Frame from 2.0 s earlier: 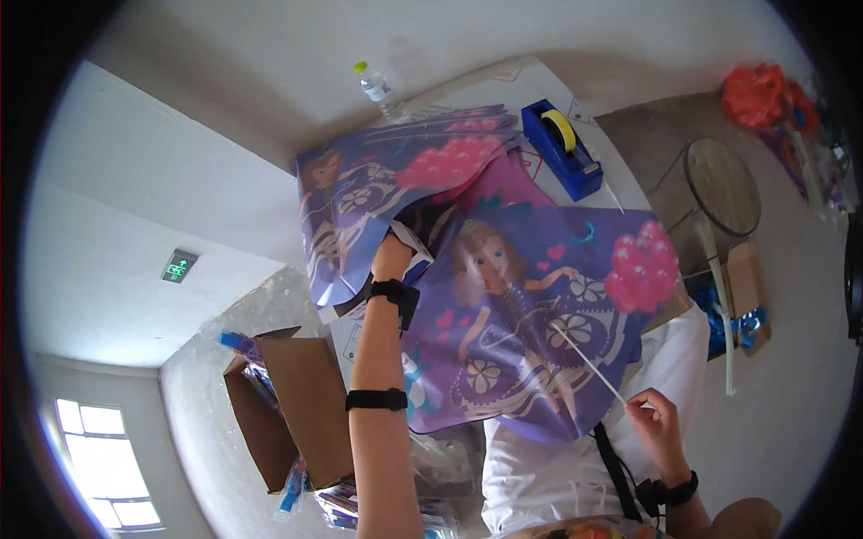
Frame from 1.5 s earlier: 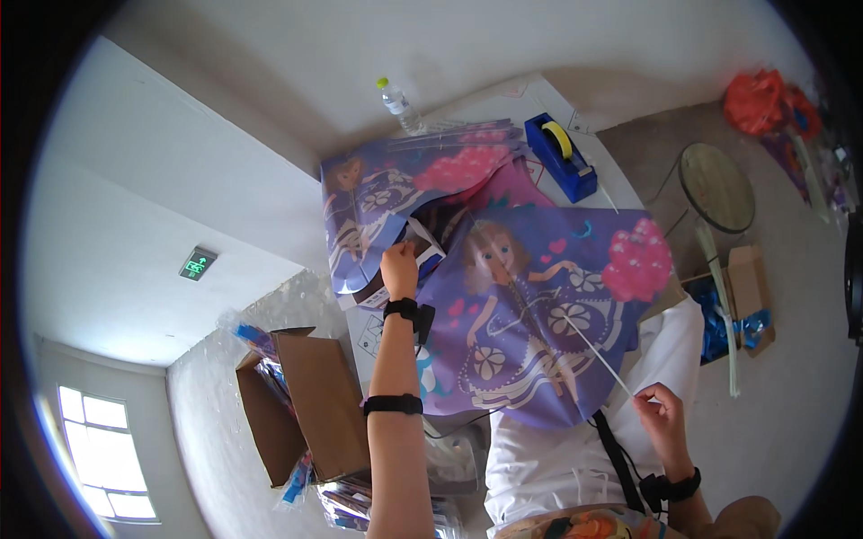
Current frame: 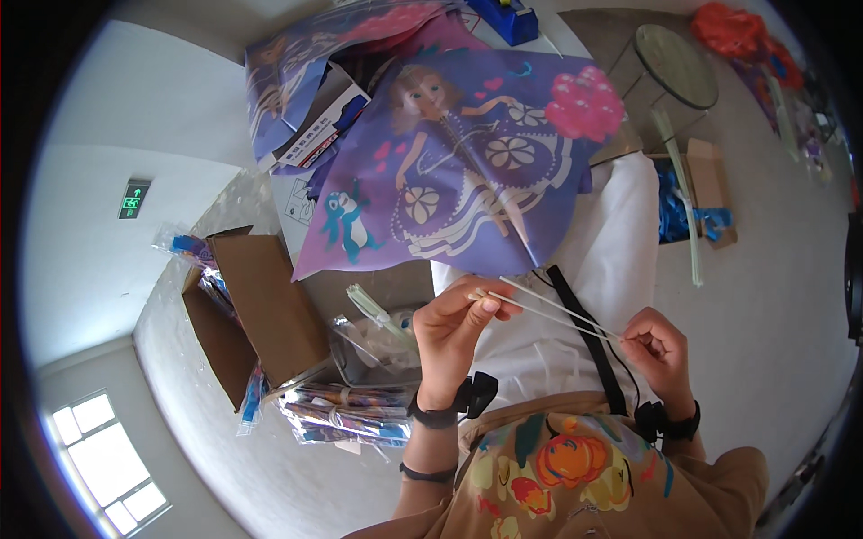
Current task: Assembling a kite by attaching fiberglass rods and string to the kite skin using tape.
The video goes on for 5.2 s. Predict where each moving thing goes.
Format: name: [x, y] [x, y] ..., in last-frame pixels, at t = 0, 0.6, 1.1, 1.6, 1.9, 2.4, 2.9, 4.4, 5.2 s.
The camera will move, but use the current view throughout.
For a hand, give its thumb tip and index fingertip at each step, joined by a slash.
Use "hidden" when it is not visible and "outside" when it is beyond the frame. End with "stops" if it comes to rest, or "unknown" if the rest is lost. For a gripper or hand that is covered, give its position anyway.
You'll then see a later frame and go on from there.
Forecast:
thin white fiberglass rod: [561, 309] [551, 310] [551, 310] [556, 305] [554, 306] [552, 257] [471, 355] [532, 316] [534, 318]
thin white fiberglass rod: [550, 317] [551, 321] [552, 321] [561, 320] [554, 313] [546, 267] [471, 358] [531, 329] [532, 331]
left hand: [489, 294]/[502, 295] [499, 304]/[508, 303] [497, 305]/[502, 303] [492, 308]/[492, 294] [516, 312]/[519, 299] [485, 282]/[492, 259] [547, 325]/[550, 312] [461, 299]/[460, 282] [467, 303]/[467, 285]
right hand: [623, 343]/[626, 342] [624, 342]/[626, 343] [625, 341]/[628, 342] [635, 337]/[639, 337] [628, 334]/[632, 332] [621, 309]/[625, 310] [569, 352]/[570, 349] [608, 340]/[608, 342] [611, 341]/[610, 342]

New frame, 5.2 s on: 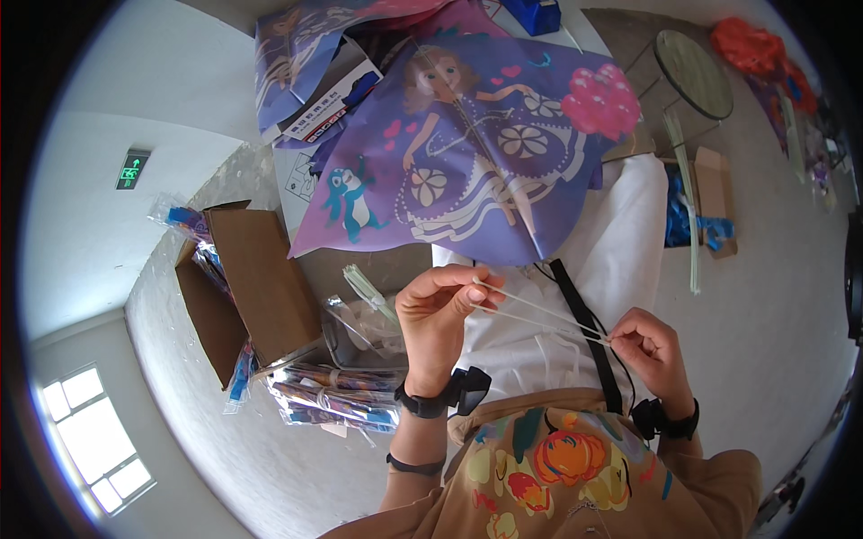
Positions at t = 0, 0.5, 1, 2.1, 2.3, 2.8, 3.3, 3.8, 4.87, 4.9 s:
thin white fiberglass rod: [542, 310] [550, 311] [552, 292] [528, 256] [528, 262] [530, 269] [494, 216] [412, 146] [531, 76] [531, 76]
thin white fiberglass rod: [537, 323] [540, 325] [544, 309] [529, 290] [529, 293] [530, 294] [482, 239] [392, 149] [436, 157] [436, 157]
left hand: [477, 290]/[478, 270] [481, 294]/[479, 275] [475, 277]/[479, 262] [461, 235]/[460, 219] [460, 240]/[457, 223] [463, 252]/[464, 237] [464, 217]/[464, 202] [392, 178]/[393, 176] [459, 120]/[441, 80] [454, 122]/[437, 82]
right hand: [615, 340]/[614, 341] [621, 339]/[621, 339] [631, 311]/[632, 311] [611, 294]/[610, 297] [611, 298]/[610, 301] [609, 298]/[609, 300] [567, 233]/[570, 232] [400, 145]/[409, 145] [516, 77]/[513, 67] [514, 77]/[510, 68]

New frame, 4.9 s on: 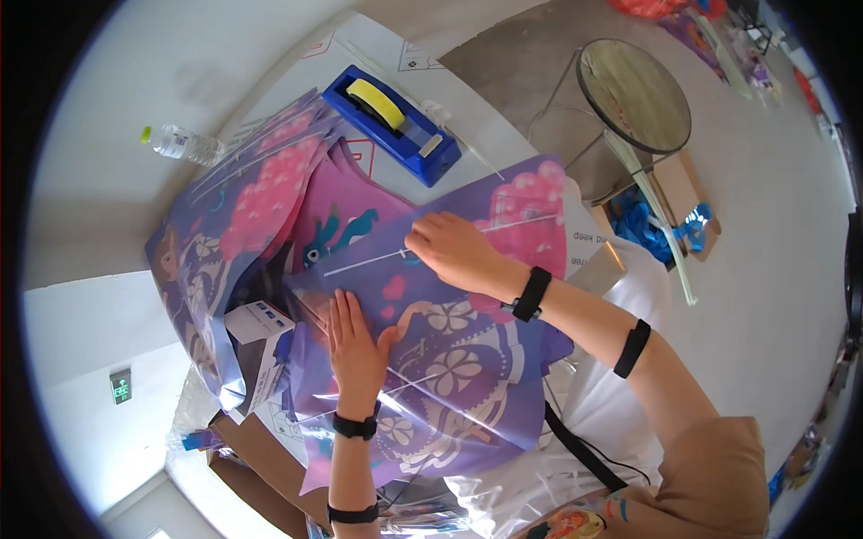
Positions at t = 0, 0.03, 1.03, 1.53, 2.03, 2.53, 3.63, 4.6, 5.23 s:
purple princess kite skin: [425, 344] [425, 346] [406, 369] [404, 371] [401, 368] [410, 362] stops
thin white fiberglass rod: [445, 243] [445, 242] [425, 236] [423, 234] [422, 234] [428, 227] [434, 227] [445, 221] [445, 221]
left hand: [391, 329]/[349, 294] [388, 333]/[347, 299] [368, 327]/[341, 295] [376, 324]/[352, 284] [375, 320]/[352, 282] [382, 317]/[354, 278] [380, 320]/[356, 276] [370, 341]/[346, 291] [409, 385]/[384, 345]
right hand: [429, 253]/[419, 245] [425, 254]/[416, 247] [425, 241]/[412, 243] [416, 249]/[410, 241] [422, 241]/[417, 235] [437, 232]/[435, 226] [442, 232]/[436, 224] [496, 160]/[489, 147] [478, 138]/[477, 127]

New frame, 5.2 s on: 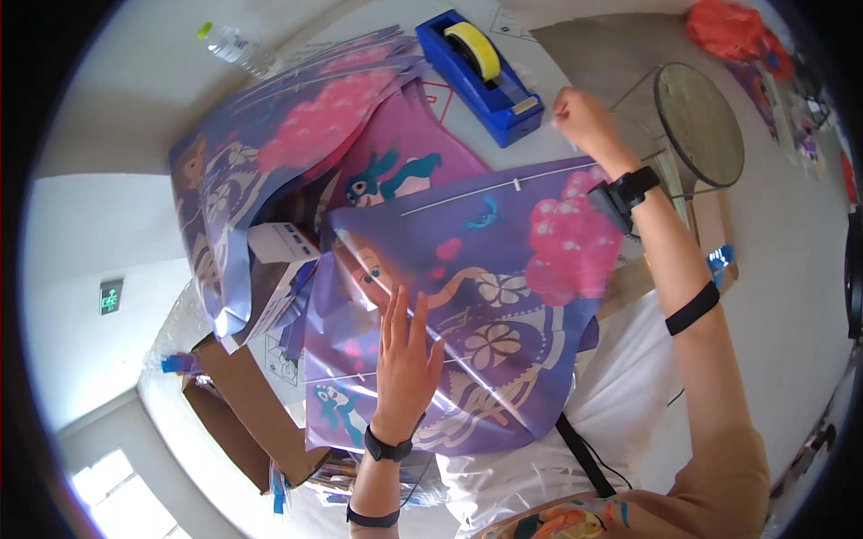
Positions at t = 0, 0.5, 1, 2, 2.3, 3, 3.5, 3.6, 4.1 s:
purple princess kite skin: [452, 317] [430, 330] [440, 312] [445, 314] [438, 322] [434, 336] [436, 321] stops
left hand: [433, 344]/[420, 296] [293, 353]/[270, 338] [261, 282]/[252, 281] [323, 319]/[311, 317] [312, 328]/[305, 329] [401, 464]/[381, 440] [643, 526]/[662, 507] [721, 512]/[739, 498] [480, 305]/[461, 281]
right hand: [553, 119]/[555, 108] [577, 275]/[572, 252] [579, 367]/[575, 349] [560, 362]/[552, 336] [557, 362]/[548, 337] [552, 364]/[543, 339] [544, 352]/[536, 327] [543, 350]/[535, 325] [544, 362]/[534, 339]

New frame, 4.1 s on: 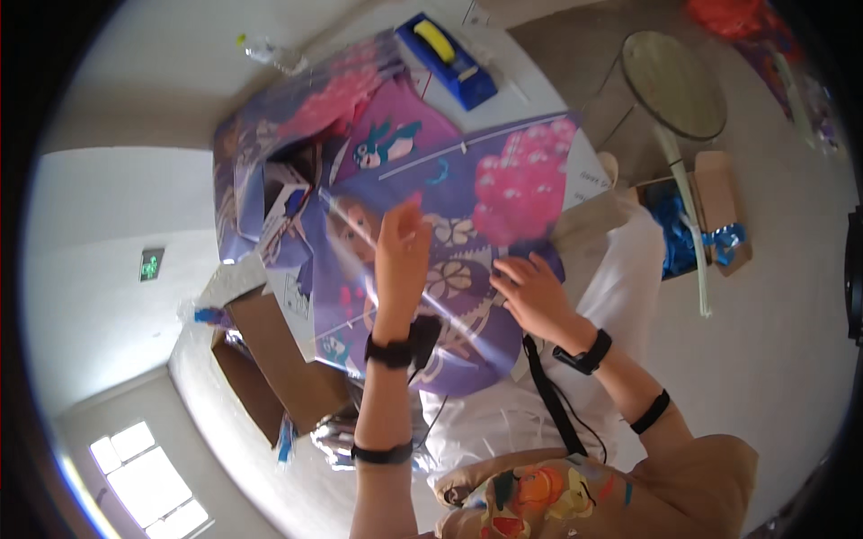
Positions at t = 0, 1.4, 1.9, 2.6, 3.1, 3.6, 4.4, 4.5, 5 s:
left hand: [426, 233]/[413, 215] [381, 511]/[379, 506] [430, 274]/[405, 252] [424, 198]/[406, 173] [427, 198]/[410, 169] [426, 194]/[413, 165] stops
right hand: [506, 303]/[495, 280] [498, 294]/[483, 264] [511, 296]/[494, 270] [496, 148]/[493, 138] [486, 138]/[488, 138] [493, 135]/[494, 135] stops

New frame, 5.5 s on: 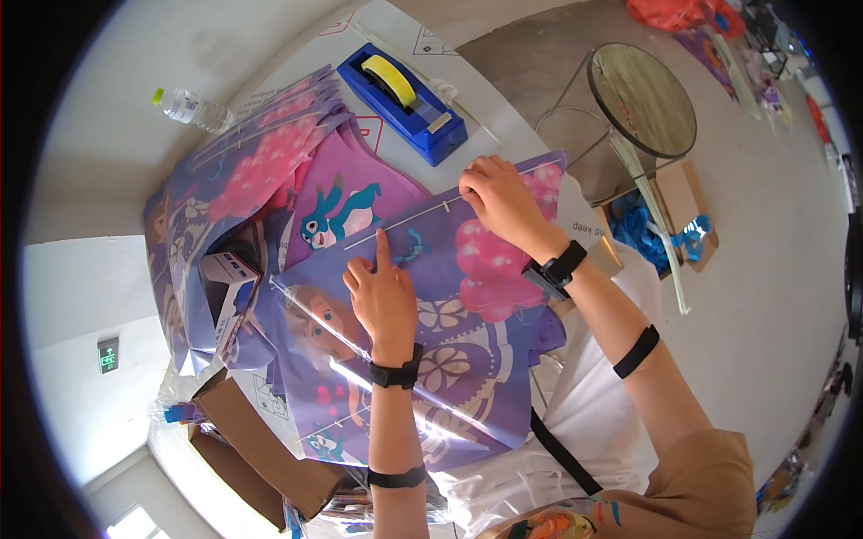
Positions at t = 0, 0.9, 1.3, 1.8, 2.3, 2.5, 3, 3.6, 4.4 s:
right hand: [472, 192]/[472, 194] [472, 188]/[475, 190] [473, 189]/[475, 190] [474, 190]/[477, 192] [475, 190]/[477, 194] [474, 192]/[474, 194] [457, 210]/[456, 196] stops

